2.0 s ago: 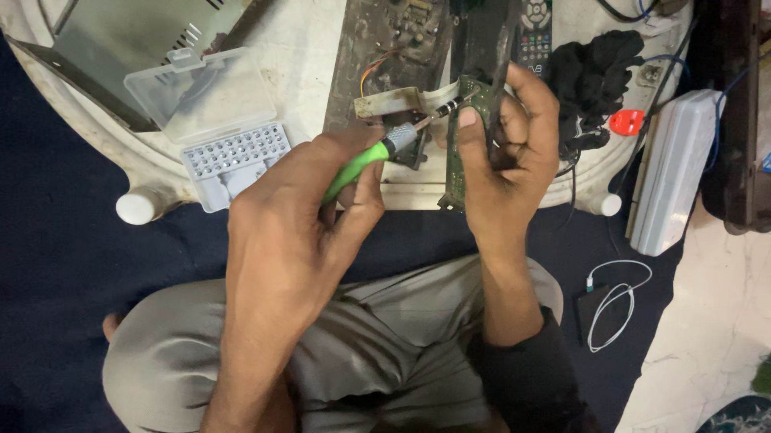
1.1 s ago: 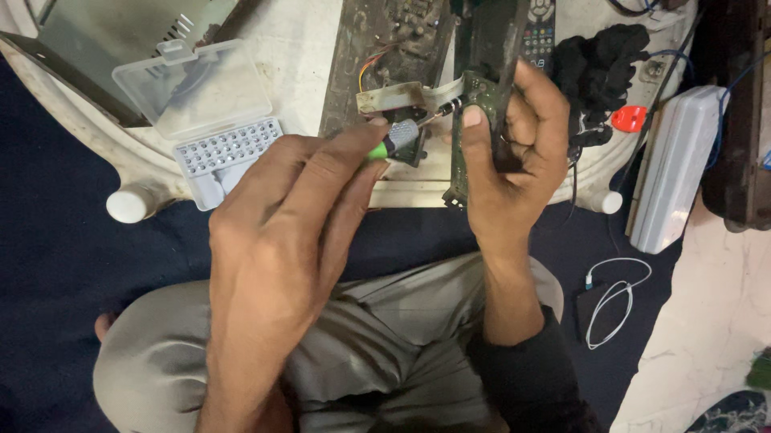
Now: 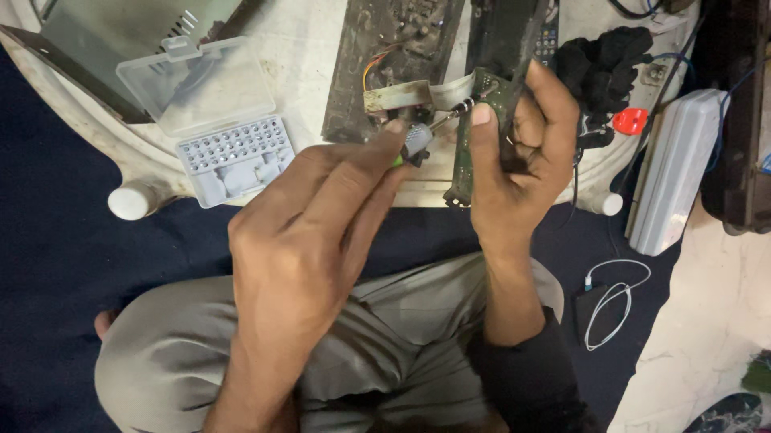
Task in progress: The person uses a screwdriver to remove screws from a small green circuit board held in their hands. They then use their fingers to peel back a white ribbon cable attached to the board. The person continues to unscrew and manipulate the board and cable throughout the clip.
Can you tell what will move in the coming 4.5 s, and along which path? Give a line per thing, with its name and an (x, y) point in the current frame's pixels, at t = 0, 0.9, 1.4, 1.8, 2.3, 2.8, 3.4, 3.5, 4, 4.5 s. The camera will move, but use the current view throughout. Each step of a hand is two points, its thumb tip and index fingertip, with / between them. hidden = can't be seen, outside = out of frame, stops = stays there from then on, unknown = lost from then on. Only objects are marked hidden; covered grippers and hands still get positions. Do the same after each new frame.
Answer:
green-handled screwdriver: (410, 144) (410, 146) (412, 157) (410, 156) (402, 161) (392, 160) (398, 167) (393, 167) (411, 157) (403, 161)
left hand: (403, 172)/(393, 124) (387, 180)/(390, 136) (396, 183)/(402, 134) (393, 184)/(398, 135) (400, 185)/(396, 127) (386, 178)/(385, 128) (402, 182)/(387, 156) (390, 193)/(389, 172) (419, 175)/(401, 122) (399, 188)/(396, 179)
right hand: (482, 112)/(529, 74) (479, 120)/(526, 79) (480, 119)/(528, 65) (479, 119)/(525, 69) (481, 119)/(527, 79) (466, 127)/(506, 89) (479, 119)/(520, 81) (475, 123)/(518, 84) (482, 117)/(525, 78) (484, 116)/(525, 77)

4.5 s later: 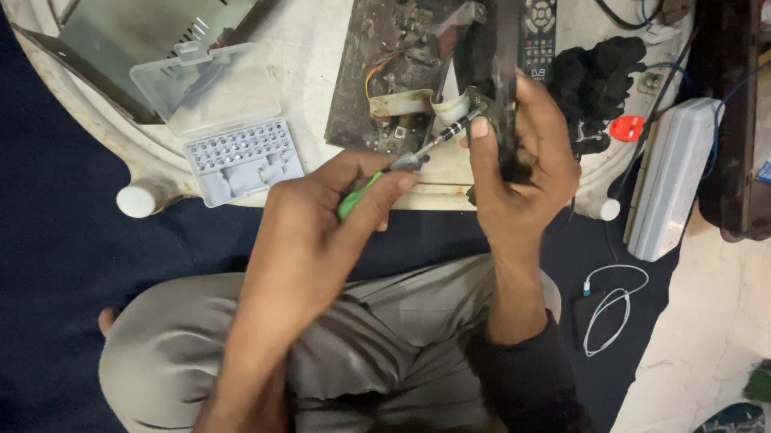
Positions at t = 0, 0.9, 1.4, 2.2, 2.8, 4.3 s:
green-handled screwdriver: (404, 164) (405, 160) (410, 177) (404, 197) (415, 205) (413, 181)
black panel with small green circuit board: (492, 99) (492, 100) (488, 104) (502, 106) (520, 104) (504, 92)
left hand: (399, 189)/(396, 181) (393, 174)/(405, 178) (386, 186)/(401, 225) (383, 183)/(422, 216) (388, 189)/(444, 223) (399, 193)/(435, 187)
right hand: (480, 122)/(519, 84) (476, 120)/(518, 80) (481, 129)/(523, 82) (486, 133)/(539, 89) (497, 138)/(554, 108) (492, 131)/(533, 101)

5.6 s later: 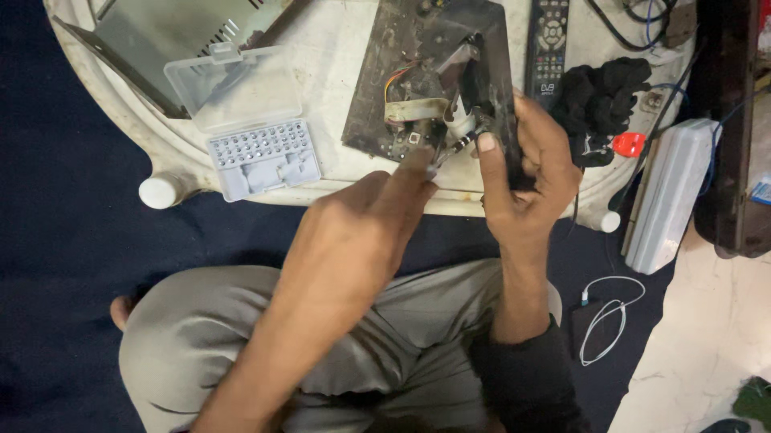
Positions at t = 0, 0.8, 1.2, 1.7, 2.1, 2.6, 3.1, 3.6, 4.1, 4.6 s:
green-handled screwdriver: (434, 168) (430, 168) (431, 162) (423, 172) (413, 169) (413, 172) (410, 169) (409, 168) (409, 169) (417, 172)
left hand: (427, 201)/(420, 156) (431, 185)/(434, 155) (425, 187)/(419, 131) (423, 191)/(437, 159) (420, 183)/(426, 158) (421, 192)/(428, 158) (419, 189)/(423, 152) (419, 189)/(420, 151) (421, 188)/(417, 151) (419, 195)/(416, 152)

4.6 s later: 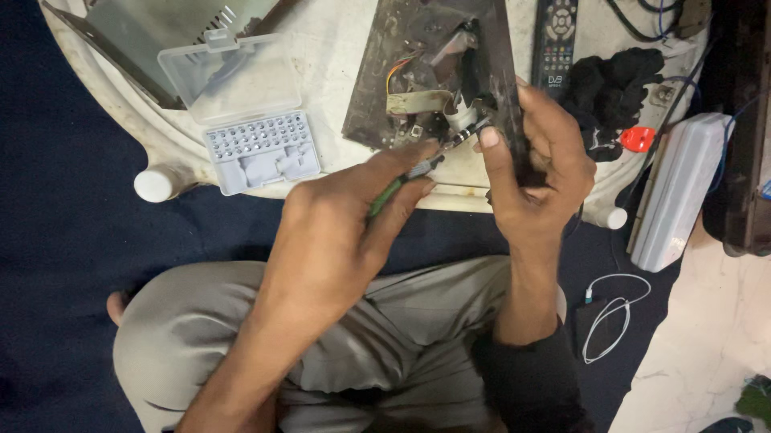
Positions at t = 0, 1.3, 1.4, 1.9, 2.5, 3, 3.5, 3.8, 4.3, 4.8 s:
green-handled screwdriver: (418, 170) (434, 175) (433, 171) (421, 158) (429, 171) (428, 170) (417, 167) (419, 164) (434, 166) (437, 170)
black panel with small green circuit board: (498, 101) (522, 100) (522, 99) (507, 96) (519, 97) (519, 100) (508, 99) (495, 100) (522, 100) (528, 99)
left hand: (420, 194)/(418, 149) (420, 193)/(439, 207) (424, 190)/(434, 214) (412, 183)/(405, 156) (428, 192)/(426, 165) (423, 187)/(424, 191) (417, 182)/(407, 159) (415, 190)/(405, 151) (434, 185)/(435, 126) (428, 197)/(421, 171)
right hand: (489, 130)/(521, 96) (510, 130)/(548, 89) (510, 128)/(547, 91) (500, 128)/(534, 86) (509, 126)/(549, 90) (505, 126)/(544, 91) (497, 132)/(532, 95) (494, 133)/(522, 94) (511, 129)/(543, 91) (513, 126)/(551, 91)

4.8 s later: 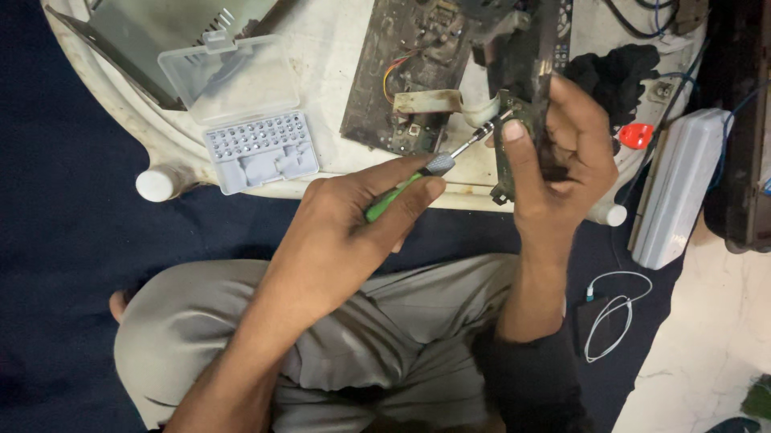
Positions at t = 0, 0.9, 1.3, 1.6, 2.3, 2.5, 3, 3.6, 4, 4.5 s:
green-handled screwdriver: (436, 166) (433, 165) (431, 164) (433, 165) (435, 161) (439, 160) (460, 140) (439, 163) (435, 162) (451, 152)
black panel with small green circuit board: (525, 96) (517, 99) (514, 99) (512, 99) (519, 96) (509, 96) (505, 96) (509, 97) stops
left hand: (427, 192)/(420, 168) (431, 187)/(429, 140) (429, 189)/(426, 146) (427, 188)/(424, 152) (428, 190)/(430, 152) (436, 187)/(433, 138) (399, 209)/(438, 128) (424, 177)/(453, 176) (440, 186)/(437, 141) (430, 189)/(440, 117)
right hand: (511, 123)/(547, 88) (508, 122)/(543, 88) (505, 122)/(540, 85) (504, 122)/(540, 82) (508, 124)/(547, 86) (500, 124)/(533, 92) (498, 126)/(531, 93) (502, 125)/(536, 91) (502, 128)/(532, 92) (505, 121)/(540, 87)

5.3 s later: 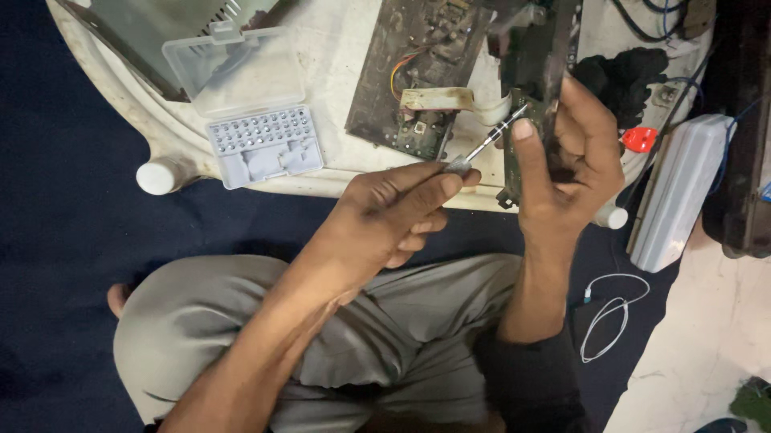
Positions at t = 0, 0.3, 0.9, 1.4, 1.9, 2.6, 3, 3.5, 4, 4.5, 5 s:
green-handled screwdriver: (458, 167) (456, 164) (456, 151) (454, 151) (442, 160) (442, 165) (437, 161) (444, 160) (446, 160) (442, 163) (443, 169)
left hand: (453, 184)/(476, 186) (455, 186)/(450, 164) (410, 197)/(438, 122) (401, 189)/(447, 119) (440, 187)/(431, 140) (437, 189)/(432, 146) (433, 190)/(425, 141) (437, 187)/(437, 137) (439, 188)/(438, 137) (439, 194)/(438, 137) (436, 190)/(454, 151)

